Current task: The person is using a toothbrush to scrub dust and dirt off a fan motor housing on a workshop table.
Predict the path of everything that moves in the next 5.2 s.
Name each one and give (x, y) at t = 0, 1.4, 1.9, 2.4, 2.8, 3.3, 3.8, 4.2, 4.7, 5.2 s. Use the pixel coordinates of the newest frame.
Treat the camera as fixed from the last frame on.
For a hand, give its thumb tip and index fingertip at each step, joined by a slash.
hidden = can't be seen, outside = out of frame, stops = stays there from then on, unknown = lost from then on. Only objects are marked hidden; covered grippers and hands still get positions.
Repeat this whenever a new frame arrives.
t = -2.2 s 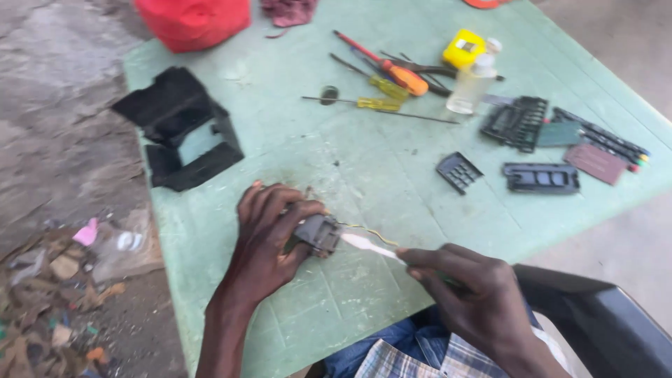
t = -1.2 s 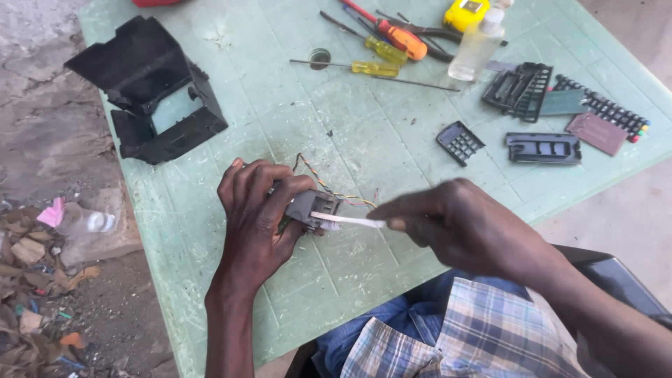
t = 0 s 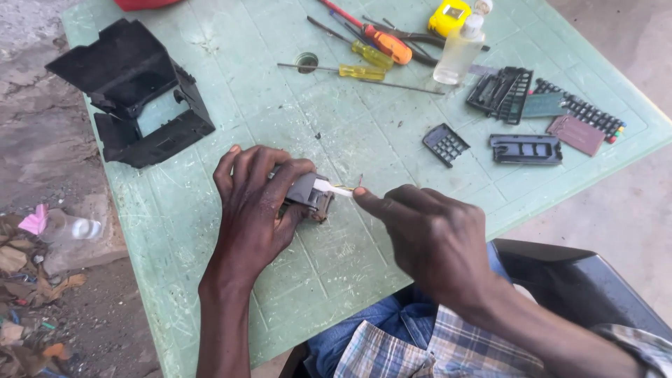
white and green toothbrush: (365, 197) (381, 192) (378, 192) (368, 193) (370, 191) (371, 192) (375, 189) (368, 198) (414, 214) (385, 196)
gray fan motor housing with wires: (304, 193) (308, 189) (310, 187) (311, 183) (312, 183) (310, 184) (310, 180) (306, 183) (311, 182) (307, 189)
left hand: (323, 205)/(314, 176) (301, 202)/(314, 170) (303, 198)/(317, 171) (305, 196)/(317, 165) (305, 196)/(319, 168) (312, 192)/(319, 169) (307, 188)/(318, 165) (325, 196)/(316, 167) (308, 191)/(316, 165) (300, 200)/(315, 174)
right hand: (392, 203)/(358, 197) (400, 185)/(376, 186) (402, 199)/(361, 186) (399, 213)/(354, 186) (381, 192)/(356, 187) (385, 193)/(361, 191) (402, 203)/(373, 182) (401, 229)/(374, 197) (444, 215)/(408, 218) (418, 211)/(388, 191)

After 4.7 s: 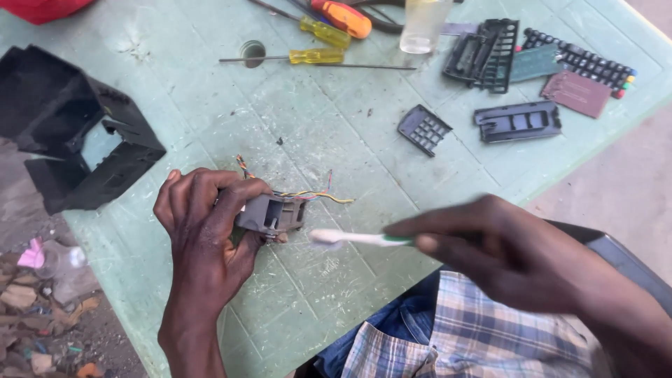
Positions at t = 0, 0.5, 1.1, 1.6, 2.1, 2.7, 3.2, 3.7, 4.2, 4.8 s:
white and green toothbrush: (386, 240) (350, 226) (348, 207) (351, 213) (347, 207) (341, 211) (353, 223) (350, 233) (347, 235) (411, 216)
left hand: (265, 225)/(269, 194) (259, 234)/(271, 203) (281, 224)/(274, 197) (286, 228)/(281, 192) (287, 223)/(280, 200) (283, 219)/(280, 196) (269, 227)/(279, 197) (277, 223)/(280, 199) (293, 230)/(278, 198) (292, 219)/(282, 187)
right hand: (419, 243)/(382, 242) (391, 236)/(352, 220) (370, 204)/(333, 211) (376, 203)/(347, 227) (395, 189)/(336, 204) (377, 205)/(335, 202) (371, 215)/(348, 240) (368, 221)/(350, 256) (364, 234)/(342, 258) (430, 239)/(401, 209)

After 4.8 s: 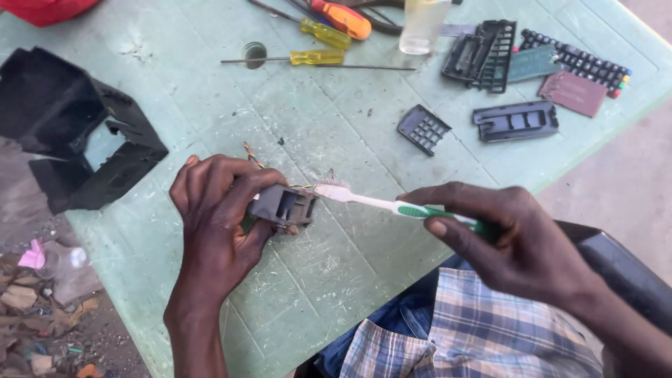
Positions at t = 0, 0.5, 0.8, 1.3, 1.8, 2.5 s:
white and green toothbrush: (410, 210) (350, 209) (359, 212) (345, 228) (347, 219) (346, 188)
left hand: (293, 215)/(283, 184) (286, 216)/(292, 185) (296, 212)/(289, 183) (301, 212)/(293, 189) (289, 210)/(294, 189) (291, 216)/(297, 193)
right hand: (428, 231)/(399, 203) (397, 226)/(341, 204) (378, 214)/(357, 216) (360, 238)/(340, 225) (361, 226)/(336, 213) (354, 183)/(348, 181)

